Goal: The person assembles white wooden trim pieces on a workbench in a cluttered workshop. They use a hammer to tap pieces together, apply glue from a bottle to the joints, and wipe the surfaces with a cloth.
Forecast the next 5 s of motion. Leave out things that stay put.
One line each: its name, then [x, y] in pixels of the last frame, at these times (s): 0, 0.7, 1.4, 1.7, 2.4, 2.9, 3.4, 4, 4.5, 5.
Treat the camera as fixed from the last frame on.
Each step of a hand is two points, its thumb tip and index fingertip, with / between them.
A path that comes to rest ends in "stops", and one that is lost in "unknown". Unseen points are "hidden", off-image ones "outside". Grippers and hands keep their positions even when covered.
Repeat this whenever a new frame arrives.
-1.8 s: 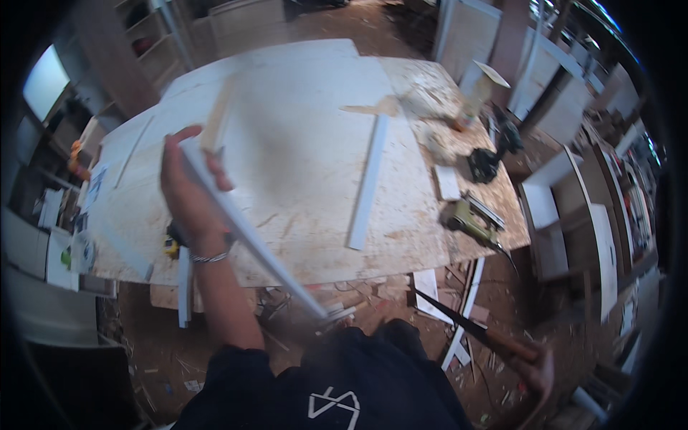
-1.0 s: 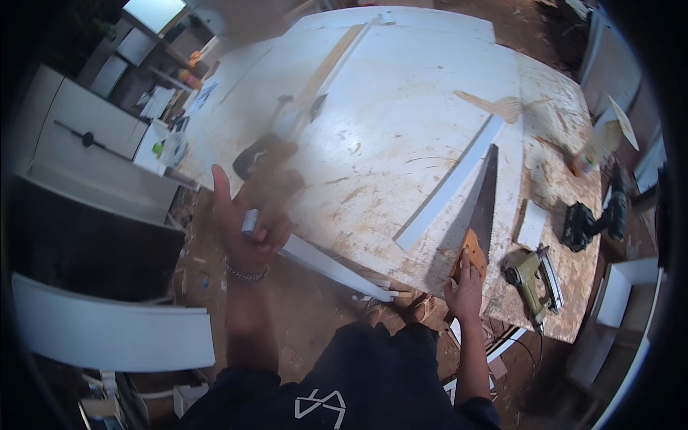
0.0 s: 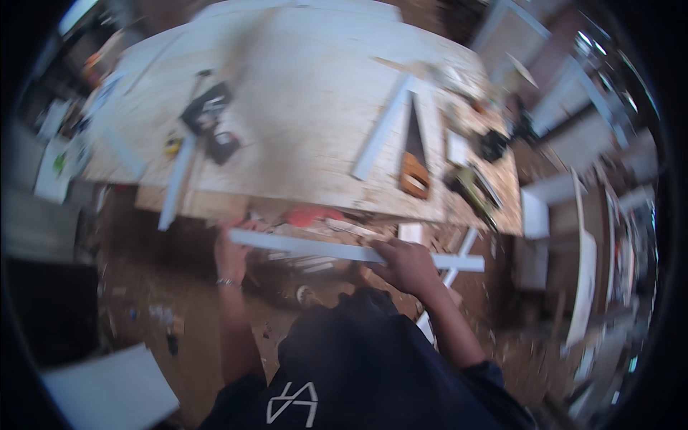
white trim strip: [355, 253] [355, 270] [388, 222] [427, 277] [415, 296] [369, 280] [327, 193] [324, 192] stops
bundle of white trim strips: [181, 172] [181, 172] [181, 172] [181, 172] [181, 172] [181, 172] [181, 172] [181, 172] [196, 135] [188, 154]
left hand: [223, 222]/[242, 219] [264, 268]/[257, 259] [395, 255]/[397, 253] [439, 289]/[441, 281] [396, 256]/[389, 254] [235, 227]/[243, 224] [273, 326]/[271, 323] [239, 277]/[237, 281] [187, 196]/[176, 188] [182, 189]/[196, 190]
right hand: [372, 266]/[374, 246] [331, 282]/[333, 280] [432, 301]/[446, 283] [441, 311]/[456, 288] [440, 327]/[430, 338] [398, 309]/[403, 302] [343, 203]/[340, 192] [343, 199]/[338, 188] [334, 214]/[341, 192] [301, 230]/[308, 217]

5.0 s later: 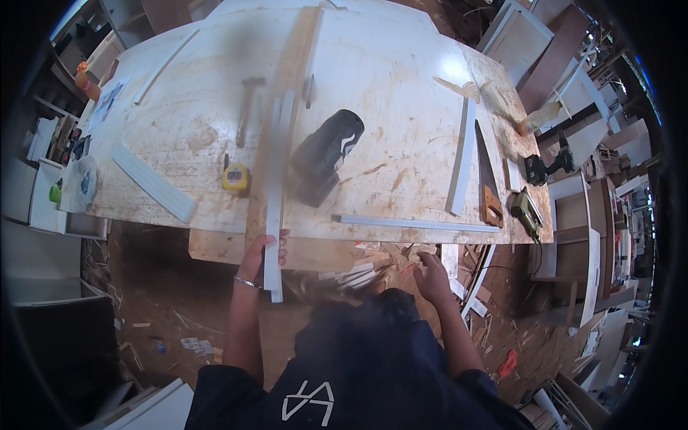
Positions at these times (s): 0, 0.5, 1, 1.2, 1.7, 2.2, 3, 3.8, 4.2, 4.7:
bundle of white trim strips: [276, 193] [222, 205] [425, 224] [452, 243] [462, 215] [455, 230] [450, 231] [430, 228] [445, 231] [449, 228]
left hand: [271, 237]/[284, 234] [275, 295]/[256, 275] [323, 295]/[316, 271] [367, 266]/[364, 242] [394, 217]/[392, 199] [381, 226]/[384, 206] [389, 236]/[397, 210] [397, 241]/[407, 219] [392, 238]/[402, 214] [388, 237]/[389, 213]
right hand: [414, 269]/[418, 255] [270, 252]/[270, 227] [394, 241]/[387, 235] [436, 241]/[429, 237] [450, 241]/[454, 229] [451, 246]/[452, 241] [443, 248]/[447, 235] [440, 260]/[453, 237] [436, 256]/[448, 236] [430, 252]/[446, 234]

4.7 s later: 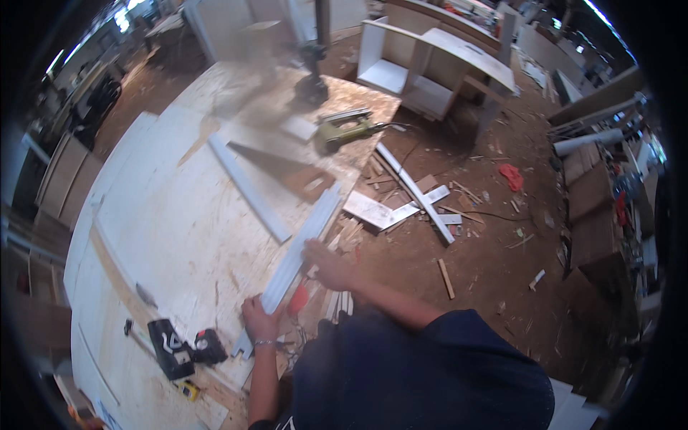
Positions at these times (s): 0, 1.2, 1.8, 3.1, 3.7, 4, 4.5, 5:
bundle of white trim strips: [298, 249] [298, 262] [290, 275] [200, 343] [318, 239] [292, 269] stops
left hand: [282, 308]/[261, 297] [309, 269]/[287, 257] [294, 289]/[259, 283] [205, 314]/[180, 328] [332, 249]/[315, 219] [318, 253]/[306, 227] [312, 256]/[300, 236] [313, 257]/[301, 236]
right hand: [316, 274]/[305, 251] [344, 203]/[339, 191] [346, 203]/[336, 181] [257, 338]/[234, 310] [306, 288]/[304, 290] [325, 271]/[326, 275] [340, 202]/[338, 196] [304, 139]/[306, 124]

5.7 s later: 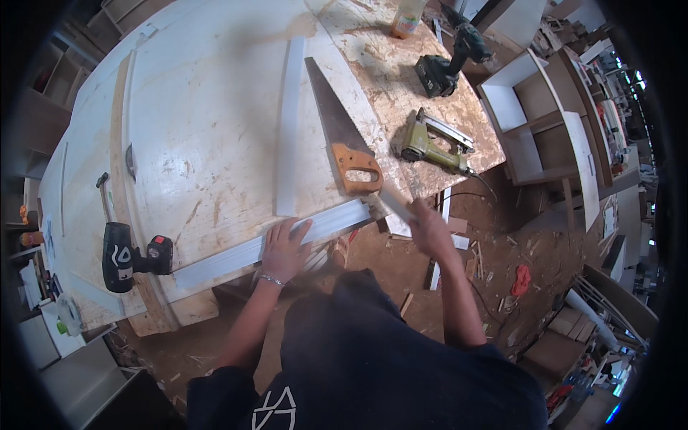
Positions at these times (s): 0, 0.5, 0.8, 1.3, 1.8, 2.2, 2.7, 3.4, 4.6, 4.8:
bundle of white trim strips: [274, 246] [273, 241] [273, 244] [274, 241] [273, 246] [265, 259] [267, 249] [319, 268] stops
small white wood block: [396, 204] [369, 196] [369, 196] [368, 195] [390, 108] [395, 93] stops
plastic bottle of yellow glue: [407, 18] [407, 18] [407, 18] [407, 18] [407, 18] [419, 4] outside [256, 284] [386, 313] [400, 321]
white glue spreader sheet: outside outside outside outside outside outside outside hidden [529, 299] [529, 302]
left hand: [308, 244]/[309, 220] [318, 240]/[325, 218] [314, 238]/[325, 218] [321, 237]/[319, 208] [317, 242]/[324, 229] [319, 260]/[319, 245] [310, 240]/[297, 212] [237, 292]/[268, 238] [359, 298]/[422, 211] [370, 295]/[429, 209]
right hand: [413, 219]/[414, 208] [374, 220]/[380, 203] [378, 221]/[383, 202] [375, 219]/[382, 205] [397, 115]/[407, 104] [396, 6]/[424, 10] [365, 0]/outside [334, 232]/[332, 146] [442, 259]/[435, 236] [439, 265]/[428, 242]

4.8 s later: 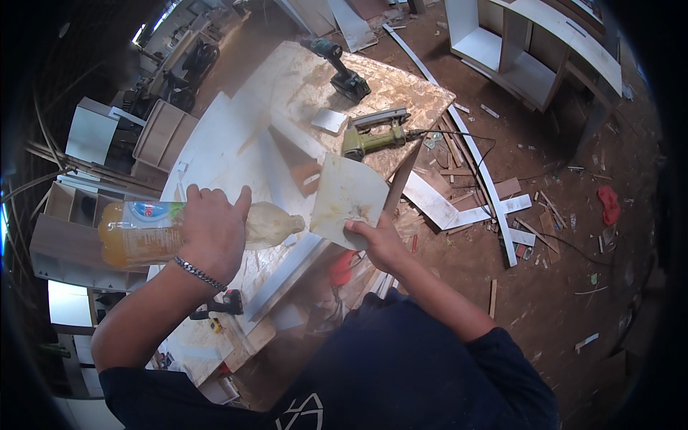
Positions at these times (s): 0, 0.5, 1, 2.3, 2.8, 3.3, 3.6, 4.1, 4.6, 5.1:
bundle of white trim strips: [292, 267] [292, 267] [292, 267] [292, 267] [264, 265] stops
plastic bottle of yellow glue: [196, 230] [184, 237] [172, 255] [214, 235] stops
white glue spreader sheet: [348, 201] [333, 205] [284, 213] [290, 244] [293, 235] [240, 264] [245, 261] [247, 260] [261, 265] [260, 245]
left hand: [227, 239]/[240, 191] [214, 247]/[226, 195] [188, 272]/[193, 215] [231, 233]/[221, 229] [300, 278]/[280, 259] [296, 276]/[292, 260] [297, 278]/[293, 260] [304, 277]/[294, 260] stops
right hand: [349, 222]/[344, 210] [325, 227]/[323, 216] [301, 234]/[299, 225] [347, 251]/[357, 224] [354, 244]/[365, 224] [316, 269]/[299, 258] [317, 263]/[302, 252] [320, 262]/[303, 252] [332, 272]/[316, 260] [333, 247]/[313, 238]

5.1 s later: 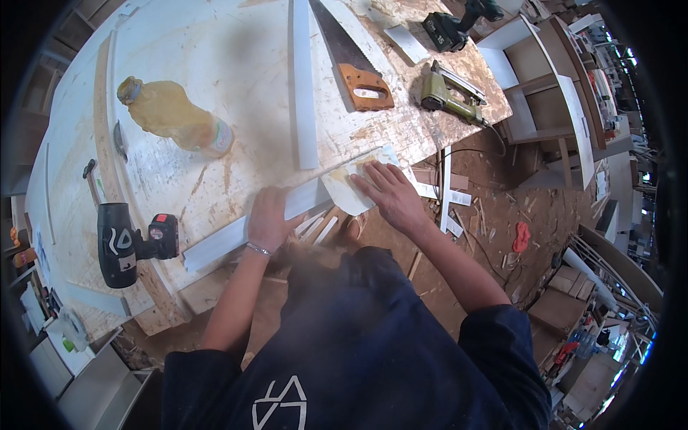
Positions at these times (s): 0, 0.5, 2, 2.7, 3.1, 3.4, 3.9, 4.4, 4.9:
bundle of white trim strips: [292, 203] [297, 202] [299, 200] [318, 185] [308, 189] stops
white glue spreader sheet: [360, 181] [375, 204] [396, 188] [365, 196] [323, 199] [328, 200] [341, 209] [293, 227] [282, 218]
left hand: [300, 214]/[289, 188] [302, 214]/[291, 189] [300, 213]/[287, 188] [318, 202]/[308, 172] [283, 219]/[277, 192] [286, 219]/[278, 192] [291, 214]/[279, 191] [256, 231]/[246, 199] [256, 233]/[247, 207]
right hand: [376, 195]/[356, 174] [401, 215]/[372, 200] [418, 196]/[394, 186] [379, 208]/[364, 184] [345, 210]/[325, 190] [349, 210]/[331, 191] [365, 219]/[344, 201] [315, 237]/[298, 214] [303, 225]/[287, 205]

